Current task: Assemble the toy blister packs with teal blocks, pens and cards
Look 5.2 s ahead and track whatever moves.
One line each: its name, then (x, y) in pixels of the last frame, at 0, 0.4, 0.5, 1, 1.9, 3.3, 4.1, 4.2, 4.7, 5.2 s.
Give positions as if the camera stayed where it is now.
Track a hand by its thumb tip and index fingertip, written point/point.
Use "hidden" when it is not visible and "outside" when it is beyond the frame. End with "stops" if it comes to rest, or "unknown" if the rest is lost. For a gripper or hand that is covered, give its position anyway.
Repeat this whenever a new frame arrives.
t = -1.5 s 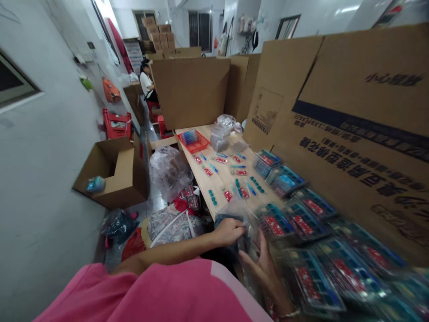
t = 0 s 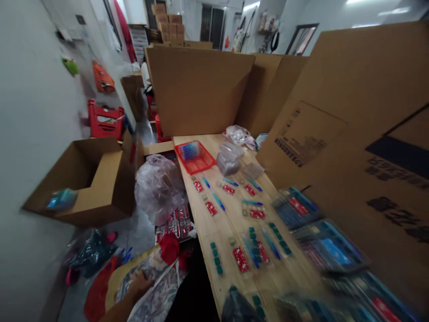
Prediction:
clear plastic bag of teal blocks: hidden hidden hidden hidden (176, 287) (208, 281) stops
clear lid with teal blocks: (217, 259) (217, 259) (217, 259) (217, 259) (217, 259) (215, 262) (238, 255) (241, 251) (227, 250) (230, 249)
blister tray with pen and red card: (243, 257) (243, 257) (243, 257) (243, 257) (243, 257) (243, 257) (243, 257) (243, 257) (228, 253) (228, 252)

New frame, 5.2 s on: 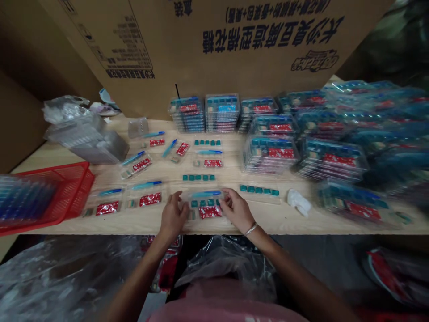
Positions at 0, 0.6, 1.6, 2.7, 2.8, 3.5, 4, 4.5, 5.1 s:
clear lid with teal blocks: (204, 203) (208, 206) (211, 211) stops
blister tray with pen and red card: (206, 207) (207, 213) (209, 218) (205, 218) stops
clear lid with teal blocks: (199, 178) (199, 178) (204, 180) (209, 151) (210, 150) (208, 163) (206, 163) (202, 164) (197, 194)
blister tray with pen and red card: (210, 160) (210, 160) (210, 160) (210, 160) (210, 159) (209, 171) (207, 172) (204, 172) (202, 201)
left hand: (185, 204)/(183, 194) (200, 216)/(197, 201) (200, 223)/(201, 208) (193, 158)/(188, 148) (194, 154)/(190, 146) (195, 169)/(191, 158) (199, 171)/(194, 159) (199, 171)/(193, 159) (174, 225)/(177, 220)
right hand: (221, 201)/(221, 192) (222, 201)/(222, 194) (219, 194)/(210, 180) (220, 155)/(221, 145) (220, 152)/(224, 143) (220, 166)/(221, 159) (214, 169)/(214, 159) (205, 177)/(206, 162) (208, 218)/(204, 185)

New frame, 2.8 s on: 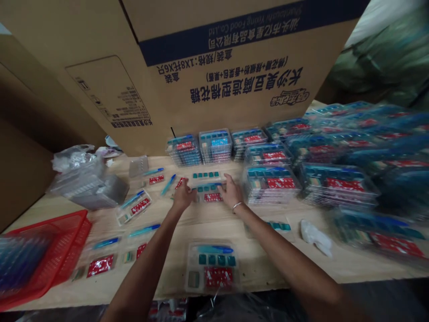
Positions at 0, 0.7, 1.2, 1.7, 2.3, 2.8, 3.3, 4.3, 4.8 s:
clear lid with teal blocks: (208, 188) (209, 202) (206, 203) (202, 204) (199, 245) (203, 249) (207, 239) (211, 242) (212, 201)
blister tray with pen and red card: (210, 194) (211, 208) (209, 210) (206, 210) (206, 247) (209, 253) (212, 245) (217, 252) (218, 210)
clear lid with teal blocks: (206, 175) (206, 175) (206, 175) (206, 175) (206, 175) (206, 175) (206, 175) (200, 199) (193, 220)
left hand: (194, 190)/(189, 182) (196, 207)/(191, 194) (200, 209)/(194, 196) (201, 209)/(194, 195) (175, 288)/(178, 279) (194, 265)/(190, 259) (193, 211)/(193, 206) (200, 209)/(202, 212) (203, 229)/(206, 230)
right hand: (220, 187)/(222, 176) (222, 201)/(222, 193) (216, 205)/(215, 193) (207, 216)/(207, 197) (215, 272)/(206, 228) (227, 284)/(203, 231) (228, 275)/(206, 226) (238, 275)/(209, 229) (229, 225)/(211, 187)

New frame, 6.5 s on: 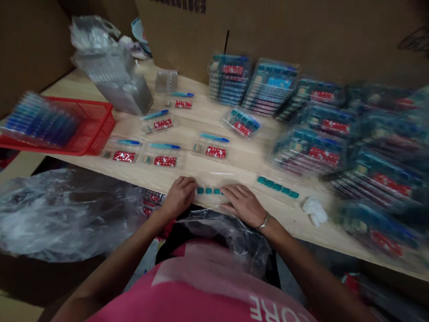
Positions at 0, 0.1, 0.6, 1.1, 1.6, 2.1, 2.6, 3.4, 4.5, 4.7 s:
clear lid with teal blocks: (209, 191) (209, 192) (214, 193) (209, 201) (218, 174) (213, 135) (214, 142) (241, 108) (253, 111) (253, 111)
blister tray with pen and red card: (212, 148) (212, 148) (212, 148) (212, 148) (212, 148) (211, 146) (213, 150) (237, 116) (249, 117) (249, 117)
clear lid with teal blocks: (278, 188) (278, 188) (278, 188) (278, 188) (278, 188) (278, 188) (278, 188) (278, 188) (273, 183) (266, 182)
blister tray with pen and red card: (163, 157) (163, 157) (163, 157) (163, 157) (163, 157) (163, 157) (163, 157) (163, 157) (206, 163) (206, 164)
left hand: (193, 190)/(200, 186) (191, 195)/(202, 184) (202, 201)/(205, 187) (194, 206)/(199, 194) (195, 195)/(199, 173) (197, 135)/(195, 127) (202, 141)/(198, 132) (202, 150)/(195, 135) (202, 183)/(200, 166) (192, 179)/(185, 161)
right hand: (221, 205)/(218, 191) (222, 205)/(218, 191) (229, 201)/(219, 190) (227, 215)/(217, 204) (234, 179)/(226, 173) (222, 141)/(225, 131) (219, 152)/(225, 138) (233, 127)/(243, 112) (272, 207)/(266, 195) (266, 206)/(257, 193)

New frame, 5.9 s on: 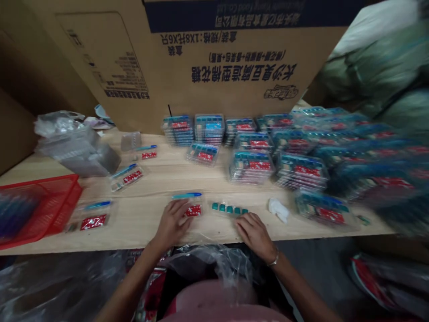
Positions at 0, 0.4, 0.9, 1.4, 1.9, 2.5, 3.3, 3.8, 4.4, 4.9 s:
clear lid with teal blocks: (230, 209) (231, 210) (188, 200) (180, 200) (182, 186) (202, 154) (203, 150) stops
blister tray with pen and red card: (188, 206) (186, 208) (186, 208) (182, 208) (183, 192) (200, 159) (202, 156) stops
blister tray with pen and red card: (91, 216) (91, 216) (91, 216) (91, 216) (91, 216) (91, 216) (136, 210) (141, 211) (147, 208) (147, 208)
blister tray with pen and red card: (146, 153) (146, 153) (146, 153) (146, 153) (146, 153) (146, 153) (146, 153) (146, 153) (146, 153) (152, 161)
left hand: (192, 217)/(196, 206) (215, 212)/(227, 208) (172, 203)/(169, 193) (172, 203)/(172, 195) (154, 208)/(152, 201) (131, 217)/(132, 211) (160, 224)/(151, 209) (154, 227)/(149, 210) (126, 194)/(126, 187) (119, 194)/(122, 190)
right hand: (238, 224)/(235, 225) (242, 225)/(237, 213) (202, 200)/(200, 188) (185, 216)/(183, 194) (190, 199)/(182, 181) (190, 169)/(189, 157) (154, 203)/(146, 197) (196, 215)/(189, 209) (179, 185)/(176, 190) (159, 172)/(152, 168)

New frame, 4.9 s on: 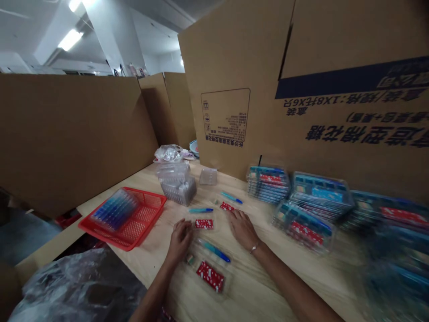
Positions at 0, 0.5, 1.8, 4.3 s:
blister tray with pen and red card: (228, 204) (250, 238) stops
empty clear blister tray: (208, 177) (208, 177) (208, 177) (208, 191)
left hand: (191, 231)/(193, 226) (189, 231)/(190, 225) outside (201, 189)/(198, 192)
right hand: (233, 221)/(225, 211) (247, 271)/(237, 253) outside unknown

